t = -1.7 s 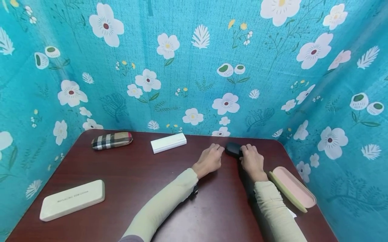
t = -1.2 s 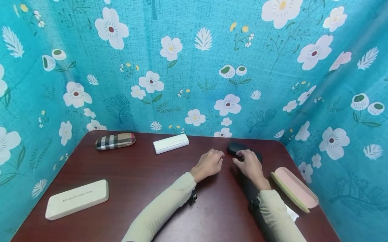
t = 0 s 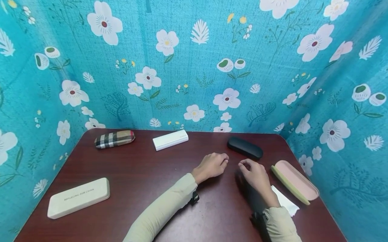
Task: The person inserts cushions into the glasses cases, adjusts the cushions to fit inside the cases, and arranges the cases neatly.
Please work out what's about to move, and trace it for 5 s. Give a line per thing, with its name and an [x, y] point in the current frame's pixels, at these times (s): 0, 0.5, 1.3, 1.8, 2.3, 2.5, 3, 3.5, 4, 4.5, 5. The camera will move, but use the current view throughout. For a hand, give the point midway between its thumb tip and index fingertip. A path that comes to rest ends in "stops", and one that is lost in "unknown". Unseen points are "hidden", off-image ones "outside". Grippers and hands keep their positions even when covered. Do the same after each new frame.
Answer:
folded white cloth cushion: [285, 201] [285, 201] [285, 201] [285, 201] [275, 192] [275, 192] [270, 191] stops
left hand: [232, 161] [237, 163] [243, 165] [248, 169] [260, 178] [263, 181] [265, 184] [267, 184] [268, 191] [271, 192] [274, 195]
right hand: [243, 164] [251, 169] [264, 174] [271, 181] [279, 189] [281, 191] [287, 198] [296, 203] [299, 214] [294, 212] [295, 212]

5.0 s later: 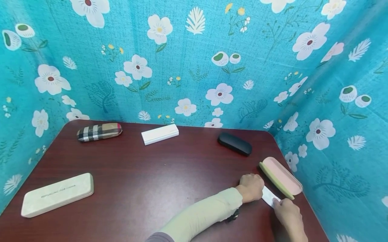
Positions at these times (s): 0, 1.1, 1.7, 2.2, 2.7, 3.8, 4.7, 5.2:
folded white cloth cushion: [269, 197] [267, 196] [267, 187] [266, 174] [271, 169] [278, 168] [283, 172] [283, 173]
left hand: [262, 191] [260, 190] [258, 179] [259, 166] [262, 160] [270, 161] [276, 164] [276, 165]
right hand: [282, 207] [280, 207] [280, 198] [280, 185] [286, 177] [294, 177] [297, 182] [297, 184]

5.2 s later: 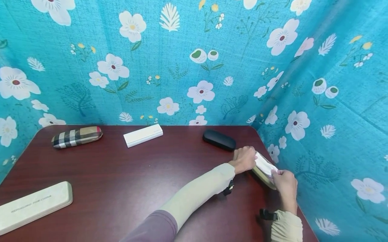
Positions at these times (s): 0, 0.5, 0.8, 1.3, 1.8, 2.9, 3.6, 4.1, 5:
green glasses case with pink lining: [263, 173] [263, 173] [263, 173] [263, 173] [269, 171] [257, 177] [255, 176] [245, 174] [239, 176]
left hand: [258, 159] [258, 159] [256, 160] [258, 154] [268, 157] [263, 170] [258, 171] [249, 176] [241, 179]
right hand: [278, 175] [277, 177] [275, 179] [274, 178] [274, 166] [262, 173] [262, 175] [257, 177] [252, 177]

